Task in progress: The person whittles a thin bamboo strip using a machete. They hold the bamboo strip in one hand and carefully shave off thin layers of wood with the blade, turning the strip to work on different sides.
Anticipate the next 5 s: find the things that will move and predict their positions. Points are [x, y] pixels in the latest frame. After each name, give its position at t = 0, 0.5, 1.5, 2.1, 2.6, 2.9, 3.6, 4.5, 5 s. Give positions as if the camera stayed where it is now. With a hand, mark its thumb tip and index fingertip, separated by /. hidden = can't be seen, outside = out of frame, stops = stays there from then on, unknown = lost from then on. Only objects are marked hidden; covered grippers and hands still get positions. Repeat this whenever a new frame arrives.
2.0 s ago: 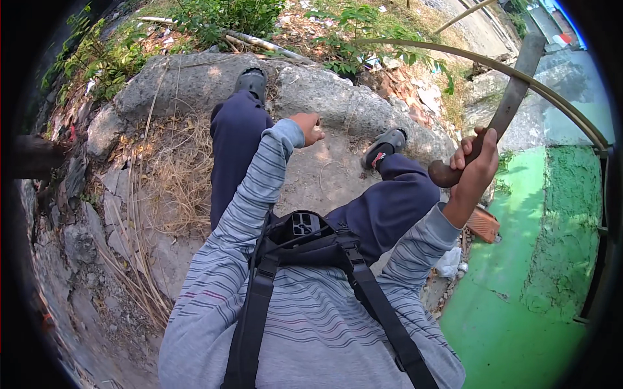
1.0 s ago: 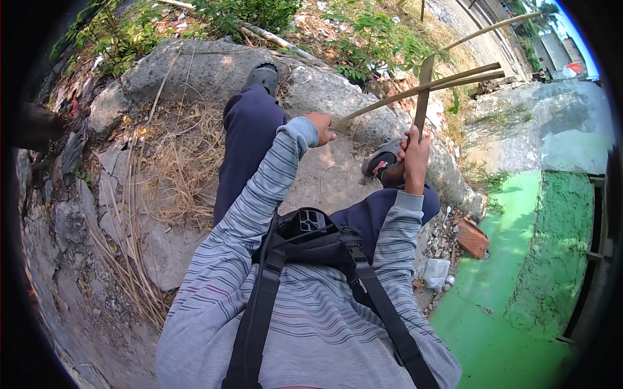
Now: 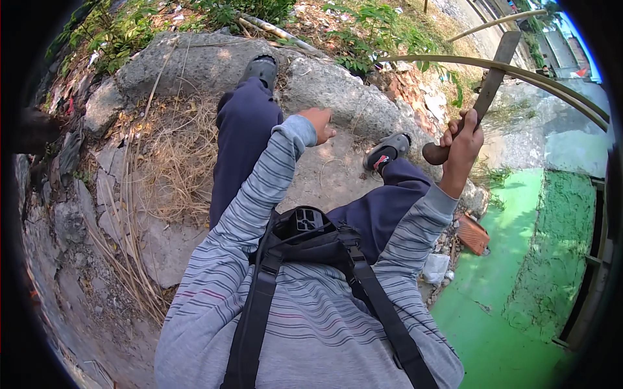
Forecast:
machete with wooden handle: [484, 101] [495, 111] [472, 93] [413, 115] [472, 125] [413, 118] [413, 118] [424, 114] [436, 101]
split bamboo strip: [498, 66] [511, 79] [506, 82] [443, 88] [510, 116] [443, 89] [439, 88] [458, 92] [476, 75]
right hand: [474, 109]/[459, 114] [486, 121]/[471, 121] [451, 103]/[441, 104] [396, 133]/[395, 133] [465, 141]/[448, 139] [405, 129]/[399, 138] [415, 135]/[404, 138] [421, 131]/[406, 136] [431, 117]/[415, 122]

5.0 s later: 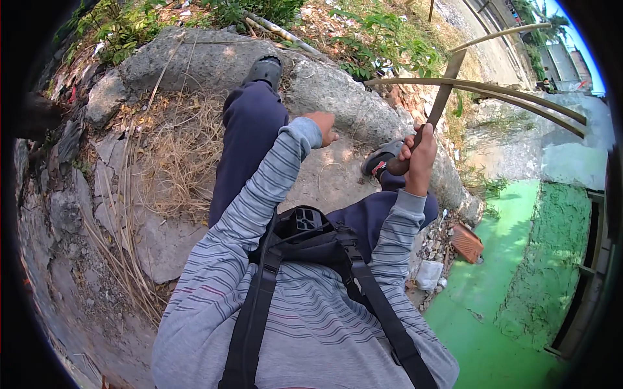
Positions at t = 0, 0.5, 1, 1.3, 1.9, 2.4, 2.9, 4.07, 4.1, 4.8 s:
machete with wooden handle: [437, 110] [470, 107] [416, 106] [467, 105] [459, 92] [384, 116] [419, 106] [396, 99] [388, 112] [383, 124]
split bamboo strip: [477, 87] [506, 80] [446, 84] [518, 92] [527, 89] [421, 74] [488, 116] [458, 82] [446, 81] [442, 112]
right hand: [432, 125]/[416, 130] [467, 121]/[449, 120] [412, 118]/[399, 123] [456, 117]/[440, 117] [447, 109]/[430, 110] [379, 128]/[369, 135] [405, 117]/[393, 119] [392, 113]/[382, 120] [381, 118]/[373, 126] [376, 135]/[366, 142]

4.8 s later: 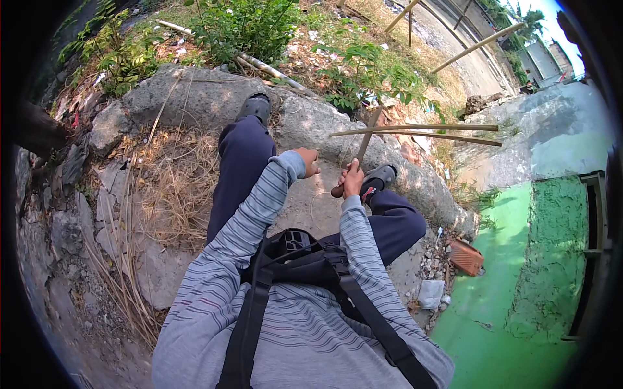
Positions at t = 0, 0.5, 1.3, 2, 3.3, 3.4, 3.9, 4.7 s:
machete with wooden handle: [363, 149] [365, 146] [369, 130] [357, 152] [389, 122] [395, 113] [345, 155] [355, 153]
split bamboo strip: [417, 129] [419, 117] [428, 100] [400, 110] [475, 118] [490, 127] [392, 98] [413, 110]
right hand: [357, 160]/[349, 168] [359, 157]/[353, 166] [365, 142]/[357, 151] [353, 161]/[347, 169] [372, 133]/[367, 140] [375, 126]/[370, 132] [333, 168]/[333, 174] [336, 160]/[336, 165]

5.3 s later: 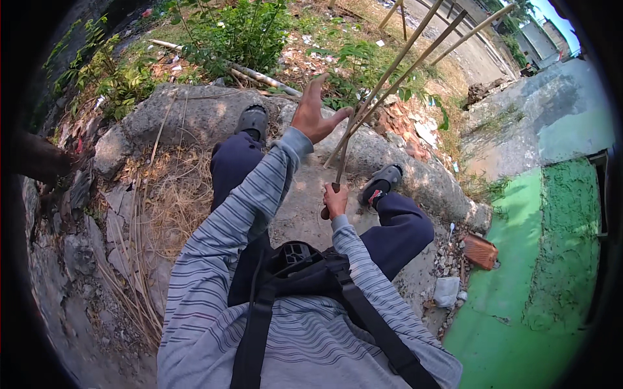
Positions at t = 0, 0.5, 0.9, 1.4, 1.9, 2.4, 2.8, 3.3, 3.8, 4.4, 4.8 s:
machete with wooden handle: [341, 165] [320, 174] [318, 181] [333, 169] [346, 157] [353, 153] [364, 144] [351, 166] [349, 154] stops
split bamboo strip: [391, 78] [343, 83] [389, 118] [415, 160] [401, 109] [413, 132] [442, 150] [377, 211] [365, 207] [389, 198] [412, 116]
left hand: [351, 110]/[326, 75] [356, 99]/[344, 78] [358, 137]/[356, 133] [347, 129]/[356, 99] [325, 95]/[322, 70] [325, 99]/[320, 75] [323, 97]/[318, 72] [344, 125]/[350, 95] [359, 224]/[376, 217] [385, 206]/[401, 201] [411, 135]/[421, 96]
right hand: [326, 182]/[327, 191] [310, 196]/[313, 205] [308, 197]/[312, 205] [333, 180]/[324, 192] [344, 168]/[339, 180] [353, 166]/[346, 179] [361, 153]/[352, 163] [350, 167]/[343, 178] [345, 179]/[339, 188] [346, 173]/[342, 181] [346, 163]/[343, 174]

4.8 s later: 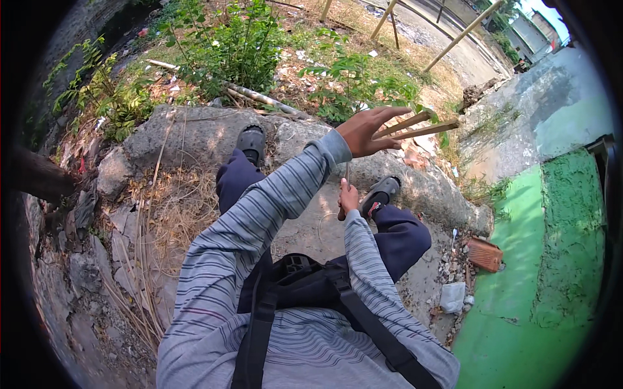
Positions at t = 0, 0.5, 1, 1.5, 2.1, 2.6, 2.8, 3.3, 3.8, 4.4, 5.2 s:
machete with wooden handle: [347, 172] [367, 156] [367, 158] [357, 162] [346, 164] [341, 166] [345, 181] [345, 160] [352, 155] [348, 156] [348, 165]
split bamboo strip: [404, 128] [453, 140] [442, 168] [377, 210] [365, 212] [357, 224] [361, 227] [412, 184] [405, 97] [408, 99] [420, 182]
left hand: [400, 149]/[408, 110] [325, 122]/[309, 95] [323, 114]/[307, 90] [327, 116]/[311, 90] [321, 122]/[308, 96] [348, 211]/[371, 195] [353, 259]/[369, 255] [391, 188]/[398, 179] [341, 105]/[328, 80] [323, 105]/[306, 82] [320, 107]/[302, 84]
right hand: [344, 178]/[342, 189] [363, 166]/[356, 177] [365, 166]/[358, 175] [356, 170]/[351, 180] [345, 174]/[341, 185] [347, 201]/[343, 211] [348, 201]/[345, 211] [342, 185]/[343, 192] [350, 165]/[349, 174] [348, 166]/[344, 178] [345, 173]/[342, 184]

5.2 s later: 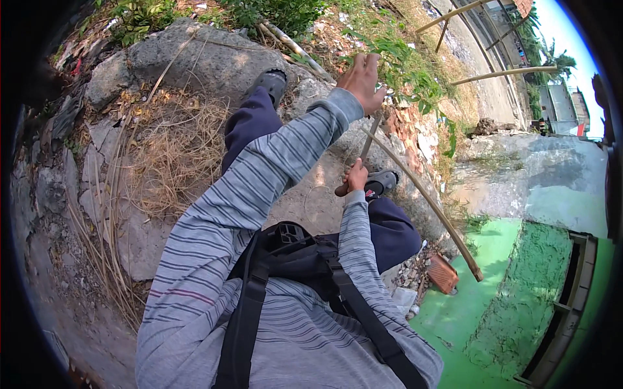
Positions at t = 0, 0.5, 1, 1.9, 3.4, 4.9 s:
machete with wooden handle: [365, 151] [357, 160] [355, 147] [351, 157] [357, 158] [360, 156]
split bamboo strip: [426, 197] [369, 221] [363, 221] [433, 125] [441, 148] [342, 195]
left hand: [382, 91]/[375, 59] [389, 113]/[394, 82] [370, 204]/[409, 198] [445, 138]/[456, 121] [383, 102]/[381, 72] [337, 188]/[373, 179]
right hand: [360, 157]/[352, 166] [355, 164]/[347, 174] [344, 175]/[337, 186] [343, 167]/[340, 175] [353, 162]/[347, 168] [347, 172]/[341, 179]

